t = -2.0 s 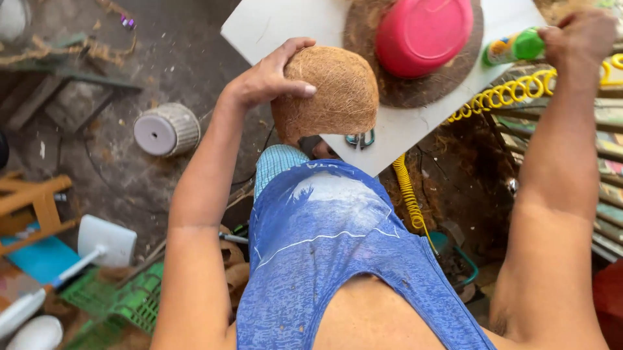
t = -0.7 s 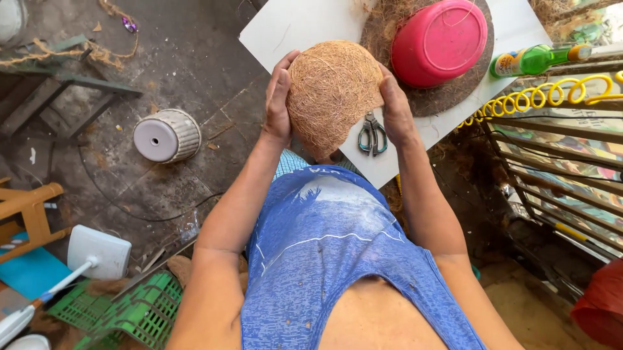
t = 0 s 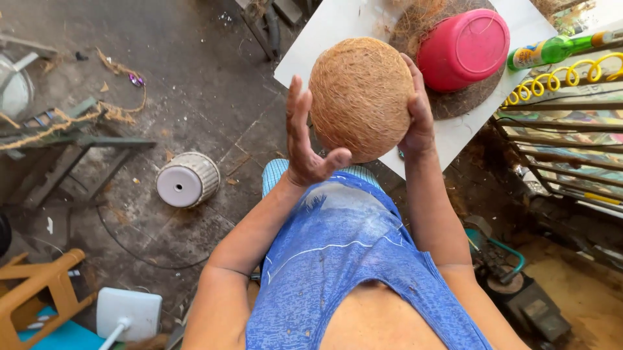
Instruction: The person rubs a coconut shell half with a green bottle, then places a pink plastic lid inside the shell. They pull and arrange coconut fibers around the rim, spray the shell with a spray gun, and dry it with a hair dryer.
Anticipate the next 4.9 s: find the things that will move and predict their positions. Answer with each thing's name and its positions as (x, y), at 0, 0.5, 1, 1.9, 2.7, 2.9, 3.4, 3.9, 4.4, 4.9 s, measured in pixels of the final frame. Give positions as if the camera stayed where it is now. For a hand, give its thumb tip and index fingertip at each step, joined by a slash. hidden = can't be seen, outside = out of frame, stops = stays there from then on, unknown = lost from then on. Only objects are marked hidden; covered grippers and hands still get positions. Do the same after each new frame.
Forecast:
coconut fiber shell: (360, 97) (355, 85) (357, 91) (352, 104) (346, 94) (332, 92) (298, 83) (329, 83) (354, 56) (363, 27)
clump of coconut fibers: (421, 19) (421, 19) (421, 19) (421, 19) (421, 19) (421, 19) (421, 19) (421, 19) outside outside
left hand: (349, 153)/(309, 92) (349, 134)/(305, 81) (337, 130)/(338, 107) (343, 130)/(348, 112) (334, 107)/(341, 111) (328, 109)/(315, 125) (300, 110)/(275, 132) (330, 85)/(317, 96) (361, 50)/(360, 57) (357, 35)/(349, 43)
right hand: (408, 99)/(395, 58) (380, 121)/(400, 60) (412, 97)/(385, 66) (387, 122)/(389, 77) (371, 123)/(385, 84) (363, 123)/(374, 84) (330, 113)/(343, 69) (407, 51)/(406, 48) outside outside

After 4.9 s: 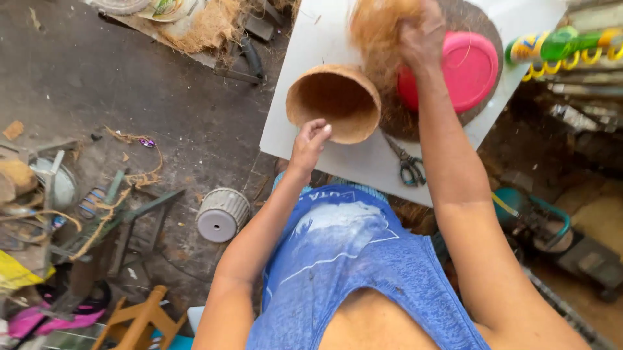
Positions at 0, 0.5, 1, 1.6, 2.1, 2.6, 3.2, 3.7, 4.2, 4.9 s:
coconut fiber shell: (333, 103) (332, 113) (337, 120) (495, 76) (488, 76) (472, 96) stops
clump of coconut fibers: (382, 34) (520, 89) (405, 167) (384, 172) (445, 153) (429, 155) (379, 156) (372, 151) (353, 153) (319, 107)
left hand: (327, 130)/(324, 122) (331, 111)/(330, 104) (351, 95)/(330, 96) (459, 70)/(461, 62) (462, 65)/(426, 47) (470, 74)/(451, 34) (377, 164)/(381, 159) (369, 169)/(373, 156) (324, 146)/(332, 148) (390, 168)/(379, 162)
right hand: (407, 20)/(404, 13) (531, 87)/(547, 74) (421, 177)/(417, 166) (410, 178)/(399, 166) (476, 155)/(507, 128) (456, 159)/(459, 155) (403, 153)/(406, 150) (412, 162)/(415, 154) (417, 173)/(419, 175) (433, 168)/(436, 167)

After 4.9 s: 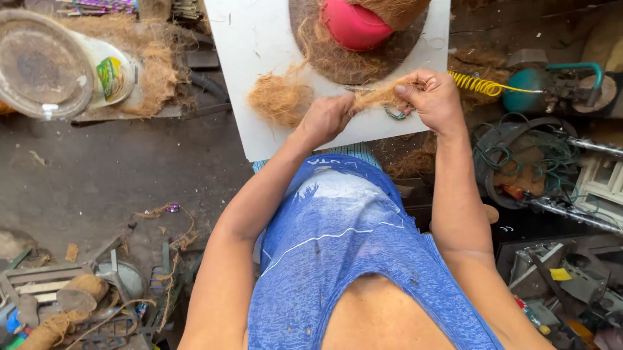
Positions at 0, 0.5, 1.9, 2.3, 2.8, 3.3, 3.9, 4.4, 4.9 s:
thin tuft of coconut fibers: (378, 96) (504, 64) (395, 41) (402, 19) (413, 7) outside outside outside hidden
left hand: (358, 109)/(347, 109) (313, 85)/(299, 95) (391, 57)/(373, 29) (397, 32)/(389, 28) (403, 33)/(390, 11) (375, 16)/(374, 5) (414, 1)/outside outside (423, 24)/outside
right hand: (396, 85)/(400, 83) (521, 58)/(526, 59) (417, 44)/(419, 45) (414, 39)/(412, 33) (422, 26)/(422, 30) (418, 18)/(424, 10) outside outside outside

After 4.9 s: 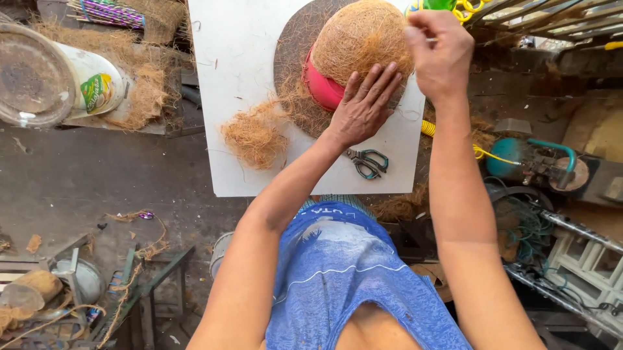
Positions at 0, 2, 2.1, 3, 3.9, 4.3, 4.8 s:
coconut fiber shell: (362, 44) (362, 44) (362, 44) (362, 44) (362, 44) (375, 50) (391, 48)
left hand: (391, 106)/(399, 77) (389, 84)/(391, 49) (366, 71)/(365, 40) (399, 83)/(419, 58) (333, 87)/(326, 79) (357, 79)/(352, 78) (363, 60)/(371, 59)
right hand: (410, 28)/(406, 21) outside (603, 42)/(605, 42) (425, 69)/(423, 71) (411, 83)/(434, 47) (452, 48)/(432, 28) (484, 81)/(507, 34)

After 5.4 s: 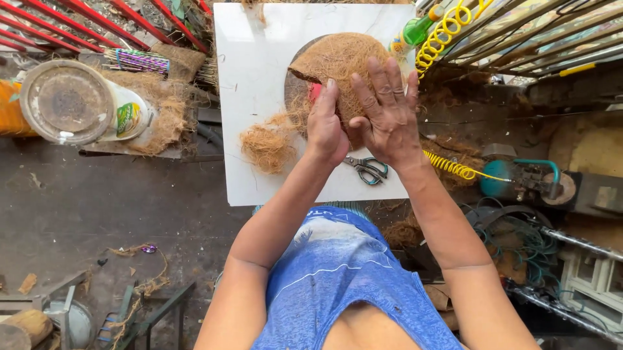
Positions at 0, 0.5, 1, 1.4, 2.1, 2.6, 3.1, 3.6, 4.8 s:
coconut fiber shell: (346, 80) (354, 92) (349, 100) (349, 109) (339, 124) (330, 120) (330, 129) (343, 112) (400, 78)
left hand: (331, 85)/(335, 77) (368, 124)/(338, 87) (365, 126)/(343, 97) (362, 126)/(345, 104) (319, 116)/(331, 104) (303, 117)/(318, 114) (293, 120)/(311, 115) (322, 108)/(323, 103) (368, 87)/(379, 72)
right hand: (354, 122)/(355, 75) (403, 100)/(409, 85) (383, 110)/(389, 112) (376, 117)/(379, 123) (342, 156)/(350, 110) (321, 150)/(332, 112) (339, 152)/(348, 109) (369, 139)/(389, 98) (495, 85)/(503, 29)

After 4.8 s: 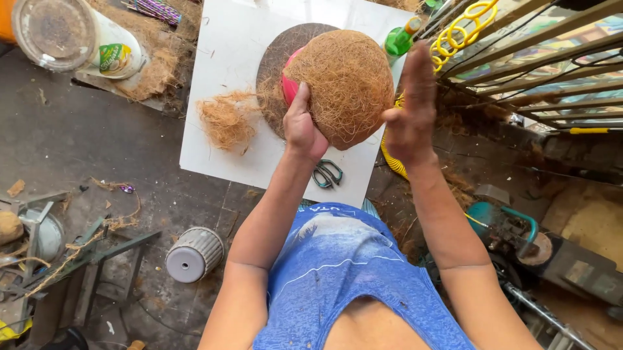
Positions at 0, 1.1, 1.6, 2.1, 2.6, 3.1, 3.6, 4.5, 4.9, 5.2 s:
coconut fiber shell: (343, 86) (321, 65) (269, 38) (274, 8) (281, 18) (289, 24) (290, 36) (297, 50) stops
metal spray gun: hidden hidden outside (394, 100) (384, 106) (374, 96) (380, 99) (368, 114) (376, 118) (376, 121)
left hand: (302, 85)/(322, 73) (295, 69)/(309, 51) (246, 52)/(262, 32) (256, 22)/(264, 2) (271, 34)/(272, 24) (297, 45)/(306, 59) (278, 53)/(280, 42) (294, 57)/(308, 45) (286, 68)/(295, 62) (283, 69)/(281, 79)

